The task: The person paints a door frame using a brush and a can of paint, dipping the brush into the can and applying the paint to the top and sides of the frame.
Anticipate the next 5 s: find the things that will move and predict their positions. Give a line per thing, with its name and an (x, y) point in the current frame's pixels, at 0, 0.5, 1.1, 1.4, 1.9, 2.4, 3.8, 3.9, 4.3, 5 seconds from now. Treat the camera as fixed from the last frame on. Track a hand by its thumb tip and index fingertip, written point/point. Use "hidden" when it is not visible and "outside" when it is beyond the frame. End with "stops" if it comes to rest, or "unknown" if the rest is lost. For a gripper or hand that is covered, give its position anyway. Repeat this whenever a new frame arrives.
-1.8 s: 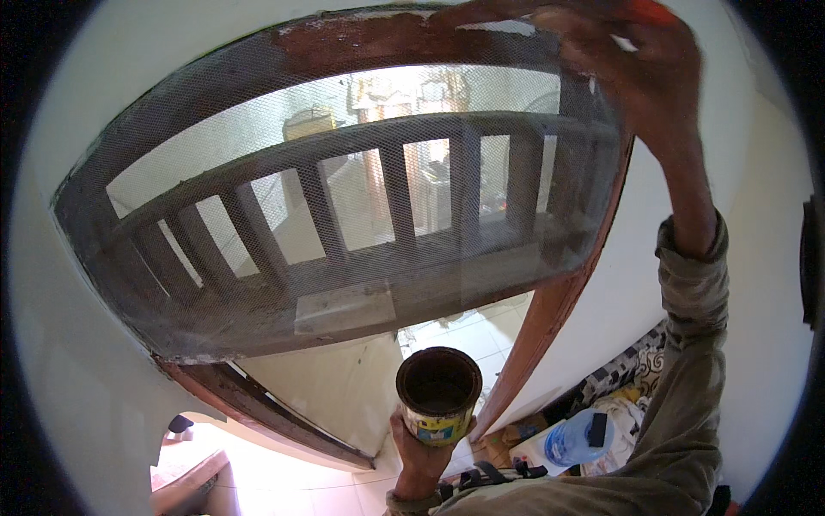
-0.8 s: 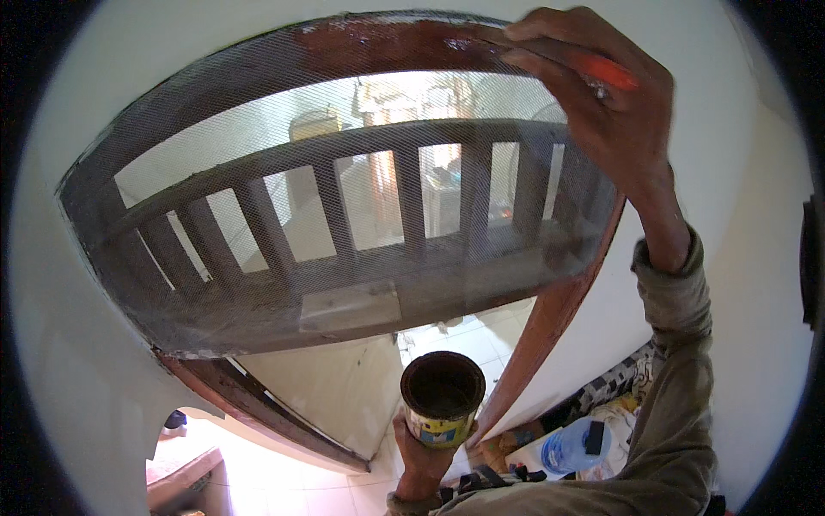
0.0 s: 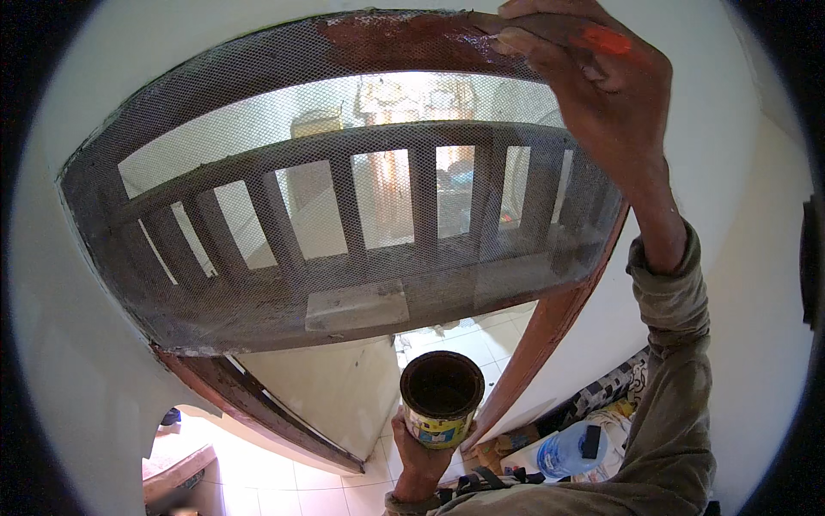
paintbrush with orange tip: (548, 28) (534, 4) (497, 3) hidden hidden hidden (528, 32) (492, 28) (497, 203) (477, 376)
yellow paint can: (441, 399) (441, 398) (444, 397) (443, 397) (444, 397) (438, 399) (441, 400) (443, 399) (449, 395) (461, 398)
right hand: (514, 31)/(506, 21) (483, 15)/(481, 6) (454, 16)/(461, 11) outside outside outside (495, 40)/(498, 20) (478, 49)/(483, 31) (554, 84)/(553, 68) (480, 386)/(470, 373)

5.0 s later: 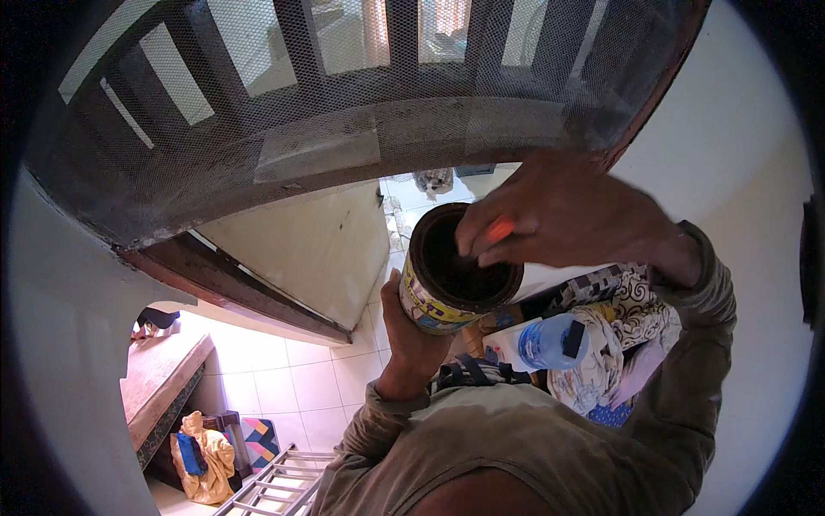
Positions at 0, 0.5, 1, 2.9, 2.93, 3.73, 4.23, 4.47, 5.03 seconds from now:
paintbrush with orange tip: (483, 243) (511, 215) (567, 227) hidden hidden hidden hidden hidden hidden
yellow paint can: (456, 268) (470, 265) (463, 257) (437, 259) (435, 260) (433, 255) (435, 260) (438, 260) (429, 258)
right hand: (488, 257)/(474, 237) (511, 234)/(512, 206) (557, 252)/(557, 217) unknown

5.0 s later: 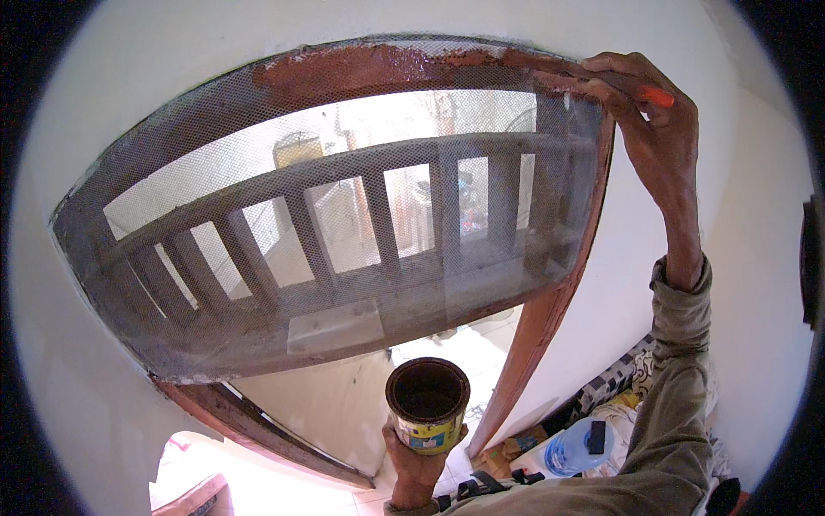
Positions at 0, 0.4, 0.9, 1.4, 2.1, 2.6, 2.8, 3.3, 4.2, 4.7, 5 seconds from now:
paintbrush with orange tip: (590, 76) (540, 37) (593, 63) (553, 52) (540, 32) (500, 21) (502, 18) (510, 26) (534, 31) (540, 37) (556, 40)
right hand: (592, 85)/(589, 66) (529, 53)/(512, 27) (571, 70)/(560, 49) (535, 67)/(523, 45) (512, 41)/(510, 34) (472, 29)/(472, 26) (471, 36)/(471, 30) (480, 29)/(478, 17) (494, 43)/(493, 37) (509, 38)/(515, 36) (524, 49)/(528, 44)

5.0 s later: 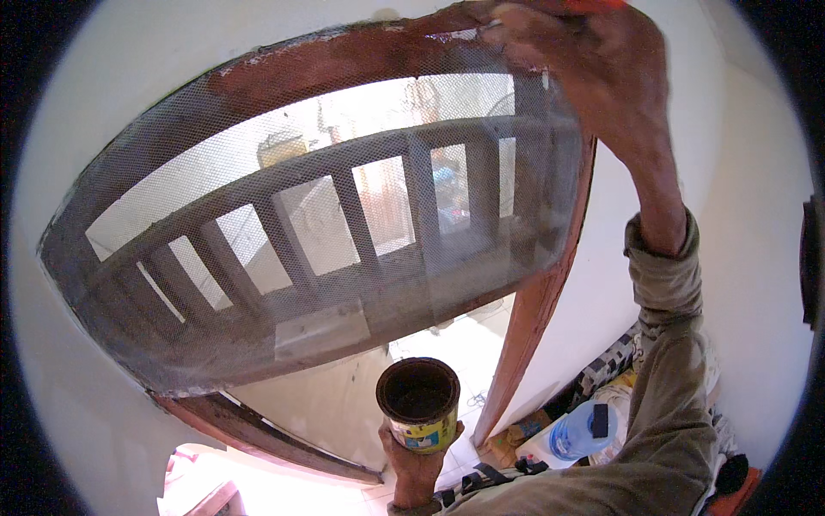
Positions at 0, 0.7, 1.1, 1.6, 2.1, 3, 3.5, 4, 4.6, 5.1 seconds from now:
paintbrush with orange tip: (522, 6) (478, 16) (536, 19) (567, 30) (584, 55) (559, 48) (589, 76) (584, 80) (577, 91) (558, 54)
left hand: (381, 421)/(419, 395) (387, 417)/(422, 393) (388, 418)/(419, 395) (389, 415)/(418, 392) (386, 417)/(425, 392) (386, 419)/(426, 392) (389, 420)/(429, 394) (387, 425)/(428, 397) (388, 423)/(421, 397) (451, 436)/(411, 409)
right hand: (486, 20)/(492, 14) (497, 5)/(507, 8) (523, 21)/(523, 24) (553, 39)/(549, 36) (557, 70)/(548, 42) (521, 55)/(509, 32) (570, 76)/(567, 62) (564, 84)/(561, 67) (552, 85)/(554, 74) (554, 54)/(560, 49)

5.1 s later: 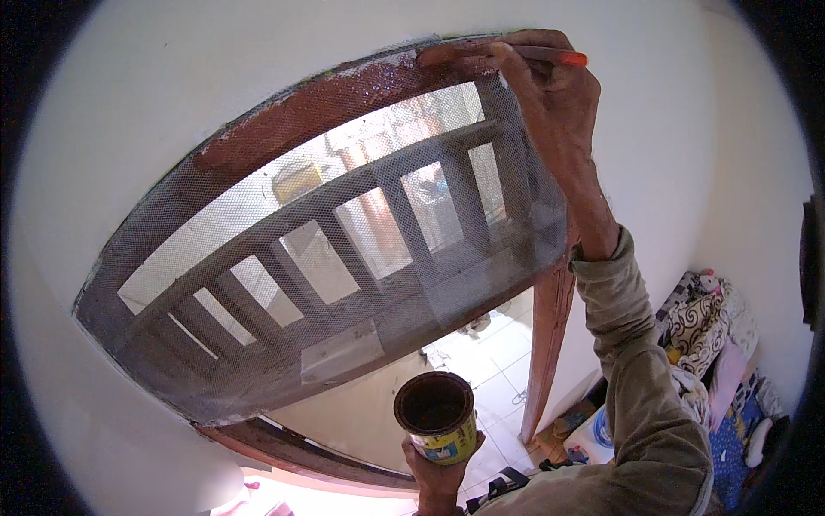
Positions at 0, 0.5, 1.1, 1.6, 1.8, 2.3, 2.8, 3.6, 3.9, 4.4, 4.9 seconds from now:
paintbrush with orange tip: (503, 53) (560, 75) (545, 159) (476, 184) (471, 205) (481, 22) (444, 19) (413, 19) (505, 9) (494, 43) (483, 17)
yellow paint can: (436, 418) (435, 418) (442, 418) (446, 419) (445, 418) (444, 419) (452, 416) (456, 411) (459, 409) (449, 412) (450, 410)
left hand: (473, 439)/(435, 416) (432, 436)/(435, 411) (412, 432)/(445, 408) (425, 431)/(447, 411) (427, 431)/(446, 411) (426, 432)/(446, 410) (417, 432)/(454, 407) (419, 429)/(456, 403) (425, 423)/(461, 398) (414, 428)/(450, 403) (410, 425)/(450, 401)
right hand: (497, 55)/(505, 46) (533, 69)/(538, 62) (530, 120)/(508, 108) (466, 148)/(465, 170) (459, 173)/(452, 142) (469, 36)/(474, 33) (441, 26)/(456, 19) (442, 31)/(447, 18) outside (475, 59)/(459, 44) (451, 29)/(456, 28)

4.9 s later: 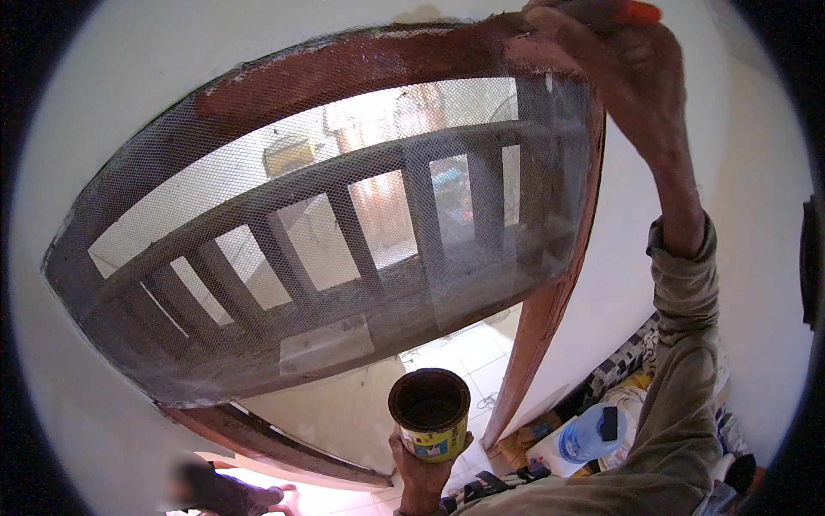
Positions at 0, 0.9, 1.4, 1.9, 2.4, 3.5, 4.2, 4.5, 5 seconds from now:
paintbrush with orange tip: (567, 17) (479, 30) (496, 32) (416, 35) hidden hidden (568, 38) (588, 76) (619, 39)
right hand: (533, 19)/(533, 20) outside outside outside outside outside (512, 36)/(510, 31) (582, 78)/(574, 51) (525, 49)/(511, 26)

